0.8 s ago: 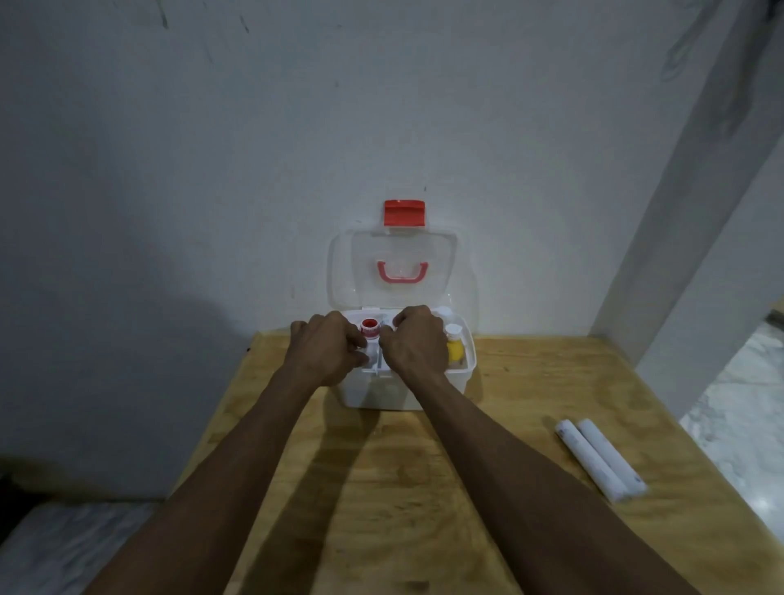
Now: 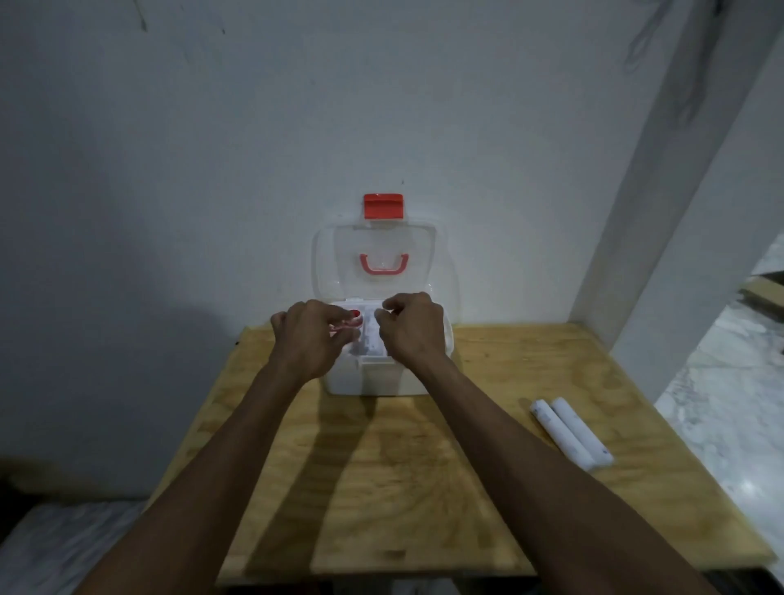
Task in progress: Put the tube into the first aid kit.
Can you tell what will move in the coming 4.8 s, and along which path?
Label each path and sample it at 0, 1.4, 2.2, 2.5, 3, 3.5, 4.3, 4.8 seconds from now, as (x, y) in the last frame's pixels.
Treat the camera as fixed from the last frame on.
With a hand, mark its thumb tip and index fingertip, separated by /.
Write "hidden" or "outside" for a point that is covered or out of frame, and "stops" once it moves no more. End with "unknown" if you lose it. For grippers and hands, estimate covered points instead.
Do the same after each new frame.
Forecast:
white tube: (562, 436) (570, 443) (523, 378) (452, 332) (421, 325) (424, 339) stops
white tube: (583, 432) (607, 442) (557, 371) (499, 329) (451, 319) (444, 336) (439, 347) (440, 344)
left hand: (357, 322)/(353, 312) (570, 412)/(562, 409) (523, 353)/(527, 335) (448, 304)/(443, 286) (419, 305)/(415, 293) (426, 330)/(425, 321) (421, 338)/(416, 321) (417, 314)/(407, 299)
right hand: (381, 308)/(389, 301) (575, 406)/(574, 402) (556, 342)/(556, 326) (502, 300)/(506, 287) (451, 296)/(454, 284) (443, 320)/(446, 311) (441, 333)/(443, 325) (449, 307)/(451, 301)

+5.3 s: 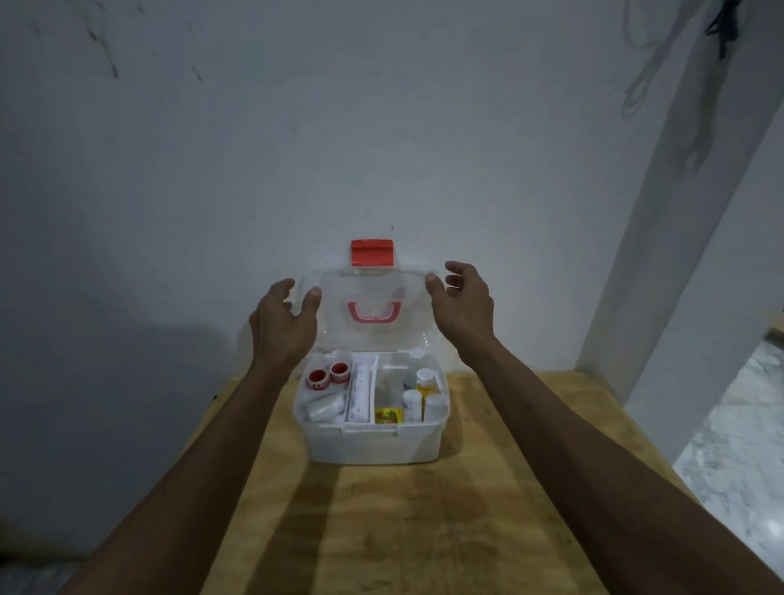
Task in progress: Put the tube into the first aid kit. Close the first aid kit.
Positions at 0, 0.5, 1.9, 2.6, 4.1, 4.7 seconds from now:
first aid kit with clear lid and red latch: (372, 390) (373, 390) (370, 408) (372, 407) (366, 382) (367, 381)
left hand: (316, 286)/(293, 279) (304, 273)/(312, 292) (324, 395)/(295, 371) (352, 404)/(315, 364) (354, 386)/(323, 343) (360, 383)/(324, 344)
right hand: (432, 272)/(447, 262) (444, 268)/(442, 267) (421, 389)/(427, 364) (387, 406)/(405, 367) (370, 380)/(398, 336) (368, 381)/(398, 336)

